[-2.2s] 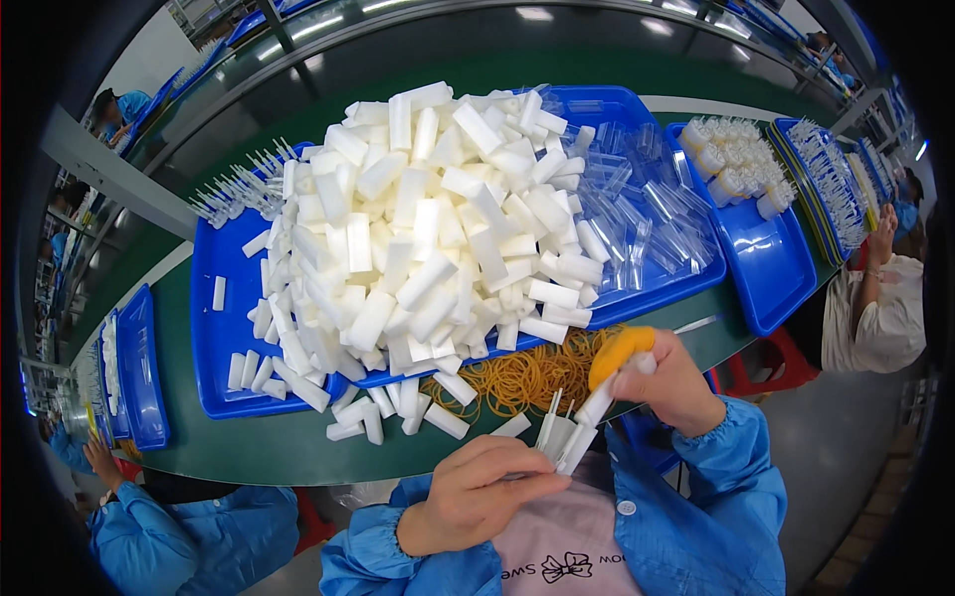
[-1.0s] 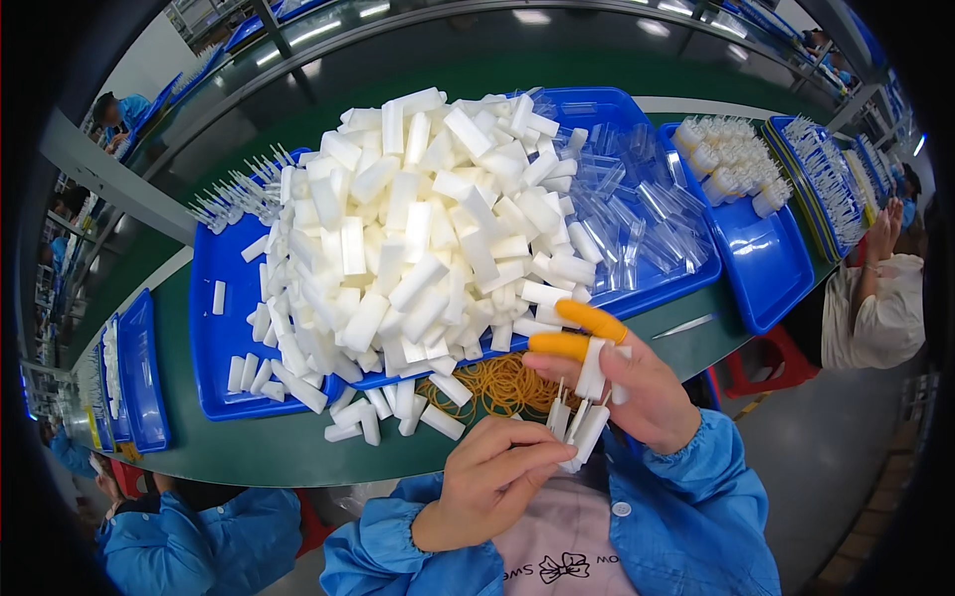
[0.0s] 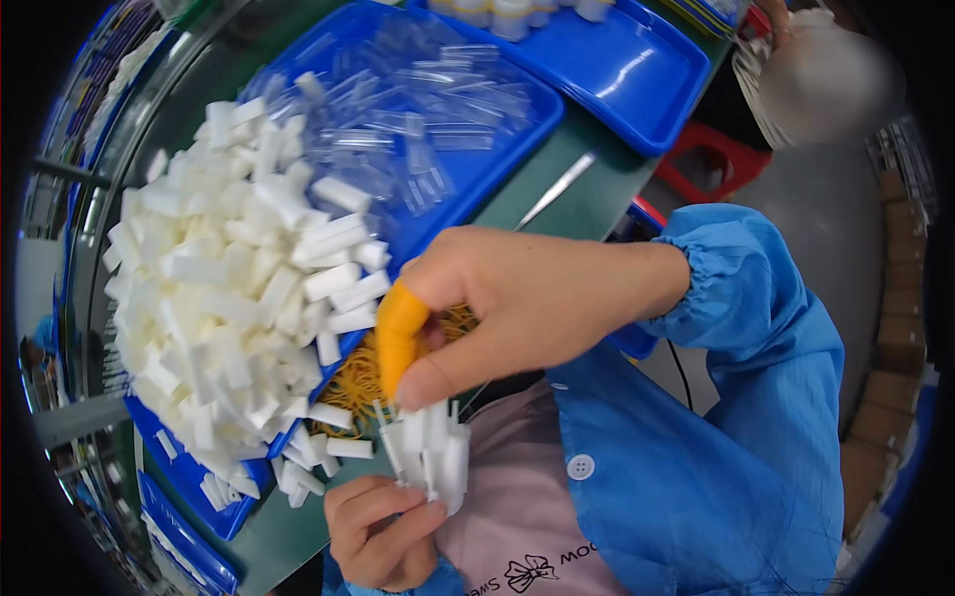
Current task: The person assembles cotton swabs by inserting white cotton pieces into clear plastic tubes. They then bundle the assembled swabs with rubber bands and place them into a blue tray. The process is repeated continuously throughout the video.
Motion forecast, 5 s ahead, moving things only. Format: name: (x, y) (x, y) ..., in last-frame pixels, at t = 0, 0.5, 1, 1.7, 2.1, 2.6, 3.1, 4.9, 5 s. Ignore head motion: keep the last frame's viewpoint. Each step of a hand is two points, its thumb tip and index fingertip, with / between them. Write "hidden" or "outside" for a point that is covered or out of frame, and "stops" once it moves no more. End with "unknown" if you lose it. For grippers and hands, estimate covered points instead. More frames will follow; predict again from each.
white pronged holder assembly: (428, 454) (512, 451) (506, 472) (346, 513) (416, 506) (429, 476) (414, 476) (401, 448) (398, 449)
white cotton piece: hidden hidden hidden (416, 438) (412, 421) (416, 431) (435, 465) hidden hidden
left hand: (433, 508)/(427, 509) (481, 502)/(470, 503) (447, 521)/(419, 516) (340, 539)/(333, 534) (409, 546)/(408, 539) (430, 531)/(437, 519) (435, 521)/(440, 513) (435, 500)/(365, 448) (434, 503)/(363, 450)
right hand: (423, 404)/(413, 387) (549, 385)/(519, 371) (526, 444)/(503, 419) (432, 430)/(412, 425) (389, 400)/(392, 406) (374, 412)/(395, 418) (409, 471)/(424, 444) (396, 400)/(400, 281) (393, 387)/(408, 269)

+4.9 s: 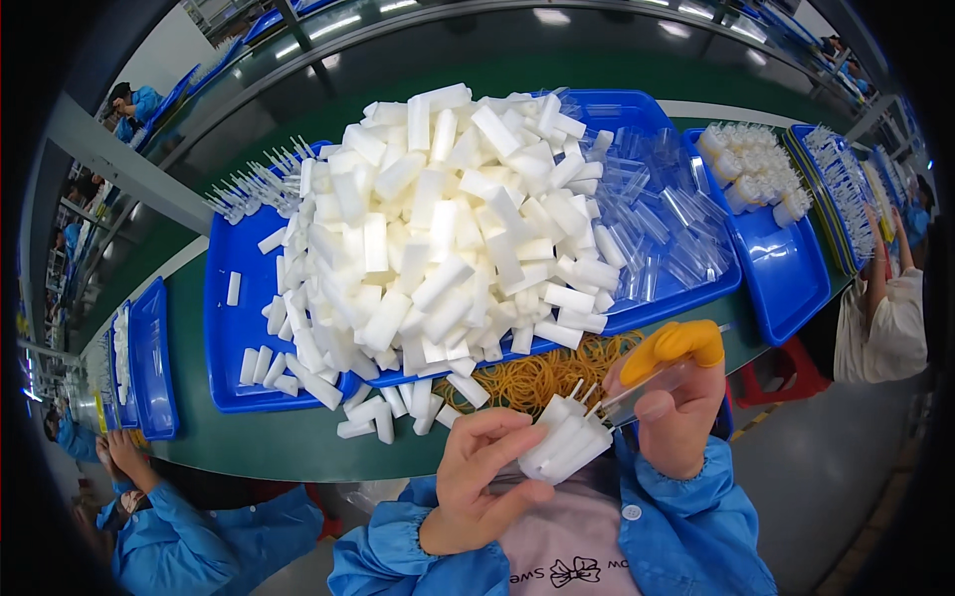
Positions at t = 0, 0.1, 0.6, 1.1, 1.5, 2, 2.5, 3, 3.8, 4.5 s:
white pronged holder assembly: (566, 443) (563, 442) (561, 441) (559, 446) (552, 443) (532, 426) (538, 438) (545, 437) (528, 420) (560, 432)
clear plastic tube: (642, 390) (642, 387) (621, 397) (600, 409) (581, 417) (584, 416) (566, 448) (556, 448) hidden hidden
left hand: (557, 492)/(537, 429) (555, 494)/(534, 430) (559, 494)/(535, 429) (554, 495)/(541, 437) (551, 492)/(528, 426) (512, 465)/(497, 404) (523, 484)/(493, 436) (537, 483)/(506, 436) (509, 464)/(482, 418) (533, 474)/(516, 424)
right hand: (637, 405)/(664, 339) (637, 396)/(664, 334) (611, 410)/(641, 338) (586, 435)/(629, 363) (589, 427)/(615, 365) (592, 420)/(605, 380) (582, 470)/(596, 426) (569, 461)/(582, 427) (638, 269)/(650, 236) (673, 401)/(698, 282)

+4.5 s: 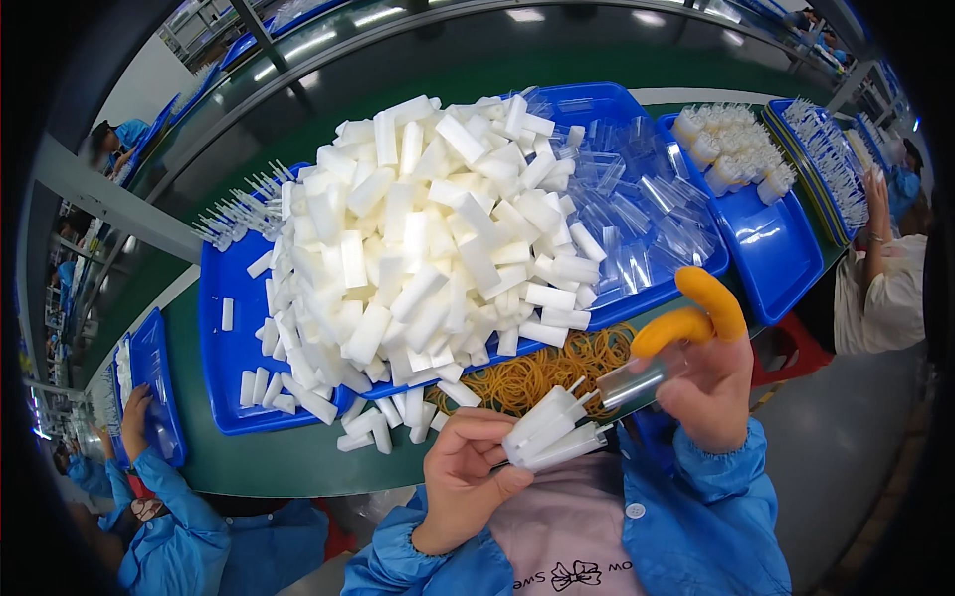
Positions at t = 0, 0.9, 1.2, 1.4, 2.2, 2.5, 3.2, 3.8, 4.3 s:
white pronged holder assembly: (551, 431) (562, 443) (563, 445) (564, 447) (562, 441) (557, 436) (526, 452) (519, 458) (515, 438)
clear plastic tube: (633, 383) (607, 414) (607, 428) (606, 436) (602, 424) (598, 422) (575, 444) (550, 447) (562, 432)
left hand: (527, 475)/(507, 426) (547, 493)/(528, 427) (548, 496)/(530, 434) (554, 502)/(539, 442) (555, 493)/(547, 438) (550, 488)/(538, 431) (533, 471)/(523, 450) (518, 462)/(517, 441) (517, 466)/(524, 459)
right hand: (660, 391)/(676, 269) (630, 435)/(644, 328) (631, 448)/(655, 340) (634, 448)/(648, 343) (618, 438)/(616, 345) (618, 437)/(611, 366) (595, 455)/(593, 406) (582, 455)/(580, 421) (583, 414)/(573, 393)

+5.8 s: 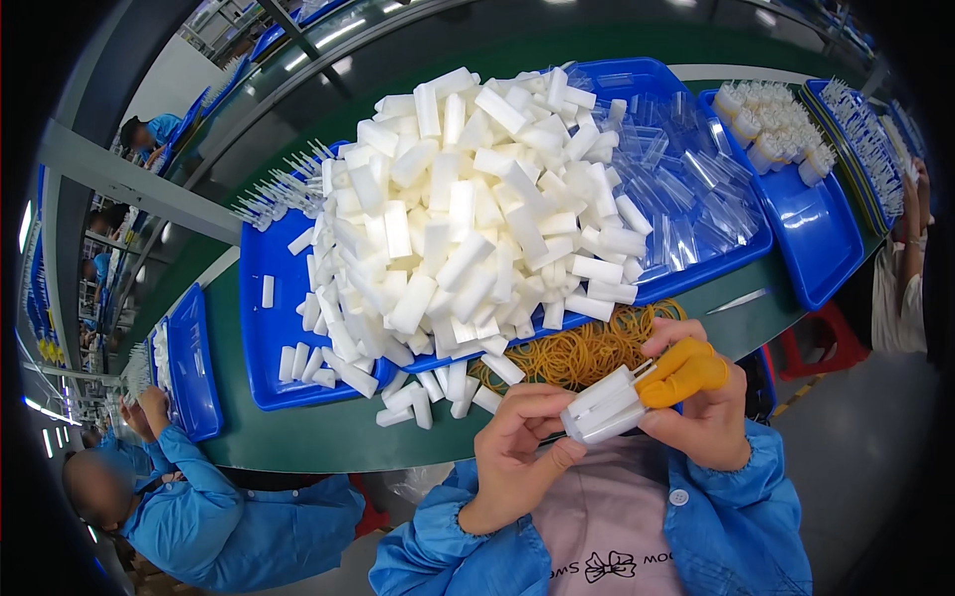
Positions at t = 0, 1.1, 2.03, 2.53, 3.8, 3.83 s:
white pronged holder assembly: (604, 408) (582, 387) (598, 401) (616, 410) (592, 387) (592, 388)
clear plastic tube: hidden hidden (666, 381) (668, 391) (642, 381) (642, 381)
left hand: (584, 447)/(569, 399) (564, 430)/(541, 382) (585, 446)/(553, 380) (597, 459)/(595, 408) (574, 437)/(550, 388) (571, 436)/(548, 388)
right hand: (642, 429)/(649, 393) (667, 270)/(688, 252) (678, 399)/(688, 339) (681, 408)/(694, 347) (674, 381)/(680, 342) (675, 380)/(681, 341)

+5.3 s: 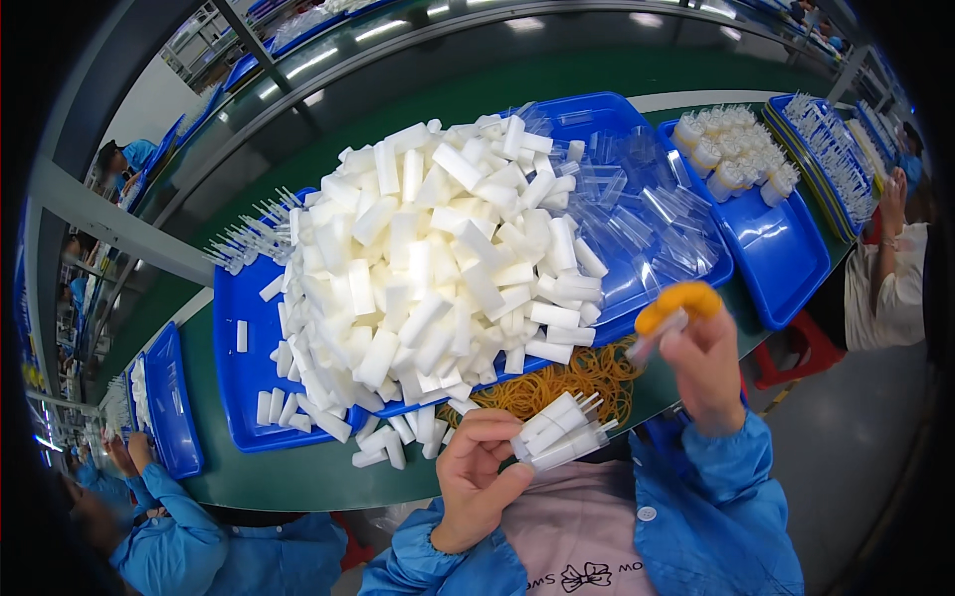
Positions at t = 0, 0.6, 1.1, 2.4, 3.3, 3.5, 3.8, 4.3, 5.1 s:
white pronged holder assembly: (558, 434) (562, 441) (572, 445) (585, 455) (557, 426) (560, 425) (568, 432) (582, 431) (594, 460)
clear plastic tube: (657, 337) (621, 402) (618, 420) (599, 448) hidden hidden hidden hidden hidden
clear plastic tube: hidden hidden hidden hidden hidden (646, 364) (627, 385) (624, 402) (608, 441)
left hand: (530, 470)/(513, 428) (552, 481)/(523, 433) (554, 489)/(555, 441) (561, 491)/(548, 444) (531, 467)/(511, 421) (538, 468)/(514, 421) (550, 475)/(525, 434) (567, 482)/(563, 431) (571, 468)/(596, 410)
right hand: (658, 338)/(656, 296) (625, 408)/(633, 362) (632, 424)/(632, 375) (625, 466)/(636, 435) (640, 284)/(646, 257) (672, 363)/(664, 309) (651, 393)/(647, 336) (652, 398)/(648, 349) (627, 454)/(614, 390)

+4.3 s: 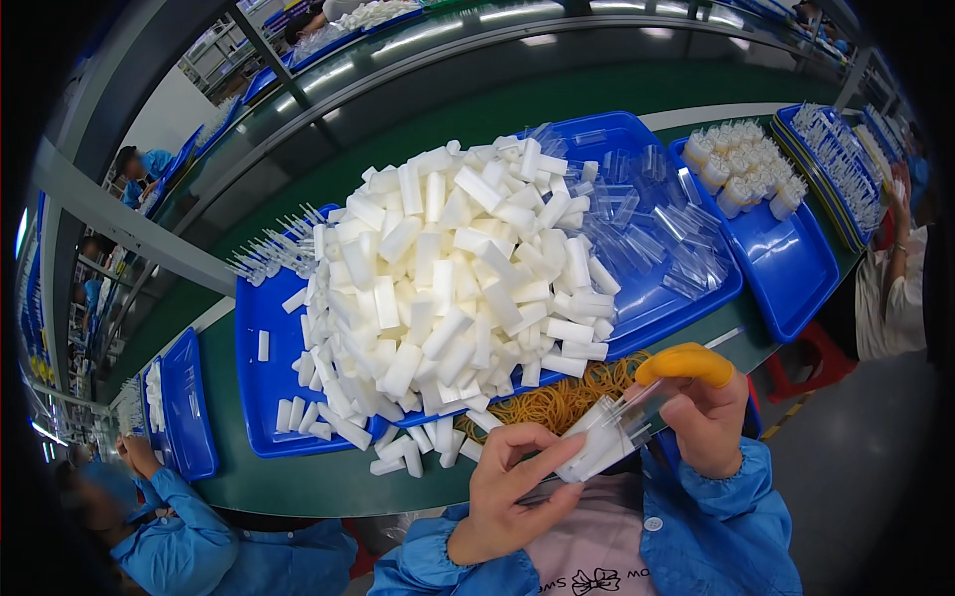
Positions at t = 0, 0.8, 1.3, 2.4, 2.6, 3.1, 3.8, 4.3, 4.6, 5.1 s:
white pronged holder assembly: (594, 441) (605, 468) (581, 460) (534, 471) (462, 483) (446, 480) (503, 481) (531, 466) (504, 460) (536, 505)
clear plastic tube: (634, 413) (618, 450) hidden hidden hidden hidden hidden hidden hidden hidden
yellow rubber band: hidden hidden hidden hidden hidden hidden (596, 404) (549, 428) (598, 375) (561, 447)
left hand: (579, 490)/(576, 440) (583, 475)/(609, 422) (561, 461)/(602, 427) (555, 478)/(566, 442) (502, 497)/(488, 463) (481, 494)/(464, 437) (551, 492)/(506, 416) (570, 474)/(545, 443) (555, 475)/(528, 442) (566, 526)/(565, 477)
right hand: (661, 409)/(657, 363) (637, 463)/(625, 402) (576, 510)/(572, 421) (564, 504)/(547, 442) (570, 435)/(569, 413) (551, 425)/(548, 412) (552, 440)/(551, 424) (554, 427)/(549, 412) (550, 410)/(539, 382) (577, 421)/(557, 421)

